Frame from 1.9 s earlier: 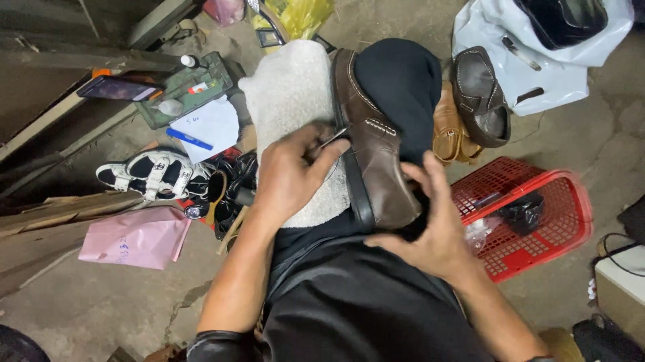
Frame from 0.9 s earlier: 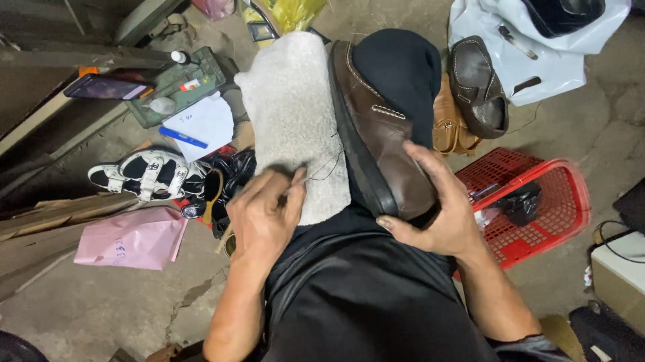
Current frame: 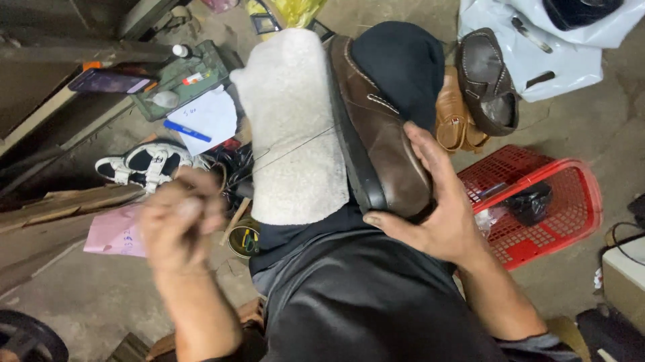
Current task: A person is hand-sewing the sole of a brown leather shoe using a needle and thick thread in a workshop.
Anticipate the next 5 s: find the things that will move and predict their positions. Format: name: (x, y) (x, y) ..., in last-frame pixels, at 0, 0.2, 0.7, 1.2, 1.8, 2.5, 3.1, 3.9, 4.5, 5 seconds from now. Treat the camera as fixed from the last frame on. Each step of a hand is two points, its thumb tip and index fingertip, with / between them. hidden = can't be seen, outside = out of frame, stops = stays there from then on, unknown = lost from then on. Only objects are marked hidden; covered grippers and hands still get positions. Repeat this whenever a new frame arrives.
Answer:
brown leather shoe with black sole: (377, 131) (373, 131) (370, 136) (370, 133) (372, 128) (372, 122) (381, 129) (394, 130) stops
stitching awl: (190, 209) (130, 252) (161, 222) (310, 166) (318, 169) (334, 176) (345, 182) (389, 167) (382, 165) (360, 168)
thick dark thread: (292, 149) (284, 159) (301, 156) (273, 163) (275, 165) (273, 172) (275, 166) stops
left hand: (198, 204)/(187, 221) (82, 233)/(107, 243) (163, 205)/(165, 208) (321, 154)/(326, 143) (334, 163)/(349, 150) (340, 169)/(356, 146) (355, 163)/(366, 146) (362, 196)/(387, 170) (353, 194)/(377, 168) (336, 193)/(362, 164)
right hand: (372, 219)/(415, 134) (440, 162)/(451, 111) (413, 151)/(428, 179) (529, 142)/(500, 137) (495, 96)/(493, 107) (483, 124)/(479, 132) (431, 179)/(431, 155) (458, 140)/(454, 143) (444, 145)/(443, 155) (410, 188)/(425, 191)

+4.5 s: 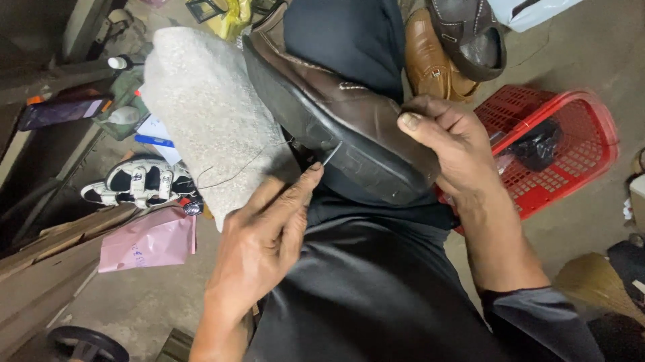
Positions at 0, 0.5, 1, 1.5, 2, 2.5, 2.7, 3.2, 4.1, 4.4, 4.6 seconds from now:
brown leather shoe with black sole: (341, 119) (325, 124) (335, 113) (282, 135) (233, 135) (289, 128) (294, 128) (297, 126) (300, 124) (301, 126) (306, 126)
stitching awl: (322, 164) (306, 168) (314, 159) (223, 157) (225, 149) (228, 140) (237, 141) (231, 146) (236, 142) (239, 139) (253, 149)
thick dark thread: (237, 169) (237, 169) (237, 169) (241, 168) (246, 167) (252, 165) (270, 154) (276, 148) (279, 144) (278, 147) (286, 145)
left hand: (297, 201)/(316, 169) (286, 199)/(306, 164) (299, 185)/(317, 153) (234, 157)/(237, 157) (189, 147)/(200, 145) (234, 140)/(239, 142) (244, 141)/(244, 153) (235, 146)/(246, 147) (235, 146)/(251, 143) (239, 142)/(255, 135) (251, 153)/(263, 160)
right hand: (401, 120)/(401, 132) (360, 183)/(378, 182) (364, 172)/(371, 162) (392, 135)/(363, 129) (310, 136)/(307, 105) (434, 182)/(417, 185) (352, 151)/(342, 141) (312, 129)/(302, 126) (306, 145)/(296, 121) (304, 164)/(290, 111) (332, 158)/(306, 114)

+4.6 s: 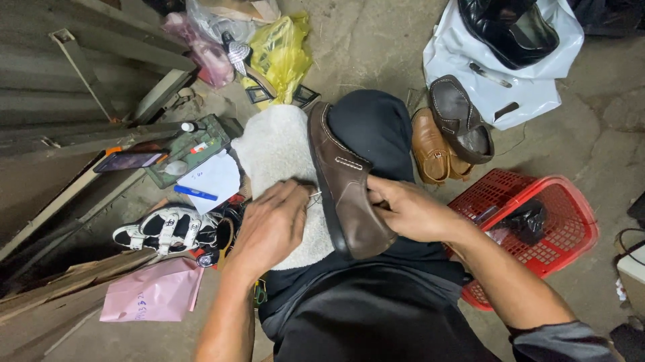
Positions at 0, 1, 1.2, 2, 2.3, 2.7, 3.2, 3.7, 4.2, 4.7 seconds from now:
brown leather shoe with black sole: (345, 184) (341, 187) (354, 180) (351, 175) (355, 177) (362, 173) (364, 167) (361, 173) (361, 171) (355, 178)
stitching awl: (305, 198) (203, 259) (275, 229) (315, 197) (315, 202) (311, 216) (331, 203) (331, 248) (338, 199) (176, 299)
thick dark thread: (313, 201) (287, 210) (307, 208) (316, 205) (314, 215) (249, 241) (251, 239) (261, 235) (262, 242) (290, 204)
left hand: (305, 201)/(311, 207) (233, 252)/(213, 266) (299, 228)/(266, 243) (306, 200)/(311, 195) (306, 200)/(312, 190) (319, 211)/(309, 220) (330, 193)/(334, 195) (335, 234)/(327, 251) (339, 190)/(340, 177) (174, 287)/(181, 281)
right hand: (367, 210)/(345, 175) (377, 205)/(355, 196) (471, 168)/(454, 161) (350, 250)/(399, 169) (367, 245)/(390, 170) (384, 215)/(404, 145) (408, 202)/(422, 138) (395, 224)/(416, 153) (413, 213)/(424, 149) (377, 232)/(394, 170)

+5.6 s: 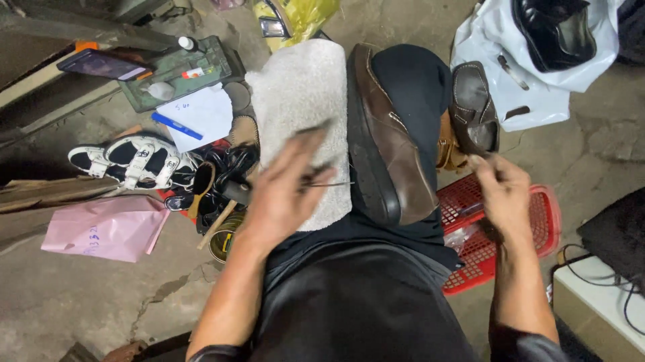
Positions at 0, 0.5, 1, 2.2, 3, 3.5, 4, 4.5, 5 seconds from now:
brown leather shoe with black sole: (387, 141) (387, 141) (394, 134) (400, 151) (402, 152) (420, 142) (421, 138) (375, 130) (341, 124)
stitching awl: (314, 184) (317, 176) (333, 181) (418, 182) (377, 193) (388, 187) (373, 190) hidden hidden
thick dark thread: (338, 166) (287, 156) (286, 162) (328, 167) (328, 167) (328, 167) (328, 167) hidden hidden
left hand: (335, 173)/(326, 128) (335, 165)/(351, 164) (347, 174)/(365, 163) (390, 210)/(413, 186) (348, 219)/(375, 193) (361, 210)/(390, 183) (367, 204)/(396, 172) (316, 138)/(328, 131) (288, 133)/(302, 124)
right hand: (475, 161)/(484, 186) (530, 113)/(518, 133) (492, 131)/(490, 146) (472, 149)/(470, 143) (428, 223)/(421, 175) (431, 215)/(438, 208) (427, 206)/(419, 190) (476, 147)/(478, 136) (411, 176)/(406, 163)

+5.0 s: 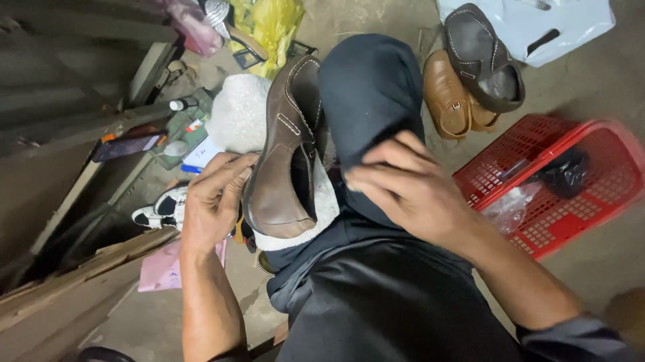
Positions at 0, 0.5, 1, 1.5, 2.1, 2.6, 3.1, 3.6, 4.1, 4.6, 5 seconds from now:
brown leather shoe with black sole: (284, 151) (290, 150) (318, 148) (324, 147) (332, 150) (325, 151) (329, 152) (330, 150) (320, 153) (339, 150) (339, 150)
stitching awl: hidden hidden (271, 163) (270, 164) (272, 175) (274, 175) (277, 175) (282, 177) (249, 196) (262, 213) (243, 202)
thick dark thread: hidden hidden (287, 193) (290, 193) (296, 191) (291, 190) (295, 191) (299, 181) (279, 180) (298, 184) (303, 184)
left hand: (243, 173)/(256, 159) (248, 167)/(262, 155) (269, 164)/(284, 160) (266, 167)/(282, 160) (265, 179)/(286, 175) (274, 175)/(289, 172) (277, 172)/(293, 169) (293, 181)/(295, 175) (289, 196)/(253, 201) (288, 212)/(263, 218) (270, 194)/(265, 196)
right hand: (355, 185)/(348, 174) (335, 183)/(315, 176) (381, 167)/(372, 159) (333, 151)/(327, 149) (360, 171)/(341, 158) (341, 174)/(333, 155) (344, 184)/(334, 161) (366, 168)/(342, 146) (355, 172)/(332, 156) (429, 145)/(408, 138) (443, 156)/(459, 110)

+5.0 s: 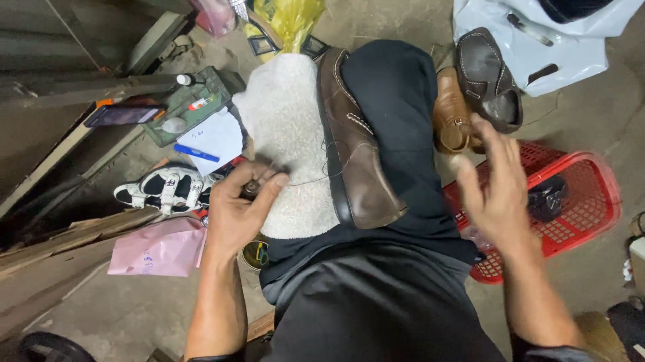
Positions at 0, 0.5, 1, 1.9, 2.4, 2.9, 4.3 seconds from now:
stitching awl: (254, 185) (293, 180) (339, 149) (319, 152) (303, 168) (309, 169) (337, 189)
thick dark thread: (312, 176) (320, 170) (255, 193) (254, 195) (250, 199) stops
left hand: (283, 180)/(277, 182) (302, 169)/(314, 152) (352, 152)/(342, 143) (342, 155)/(335, 159) (322, 160)/(321, 165) (339, 165)/(333, 172) (335, 167)/(344, 152)
right hand: (458, 161)/(475, 120) (357, 217)/(401, 150) (374, 216)/(412, 150) (379, 221)/(433, 148) (385, 218)/(440, 142) (386, 219)/(441, 145) (402, 208)/(420, 147)

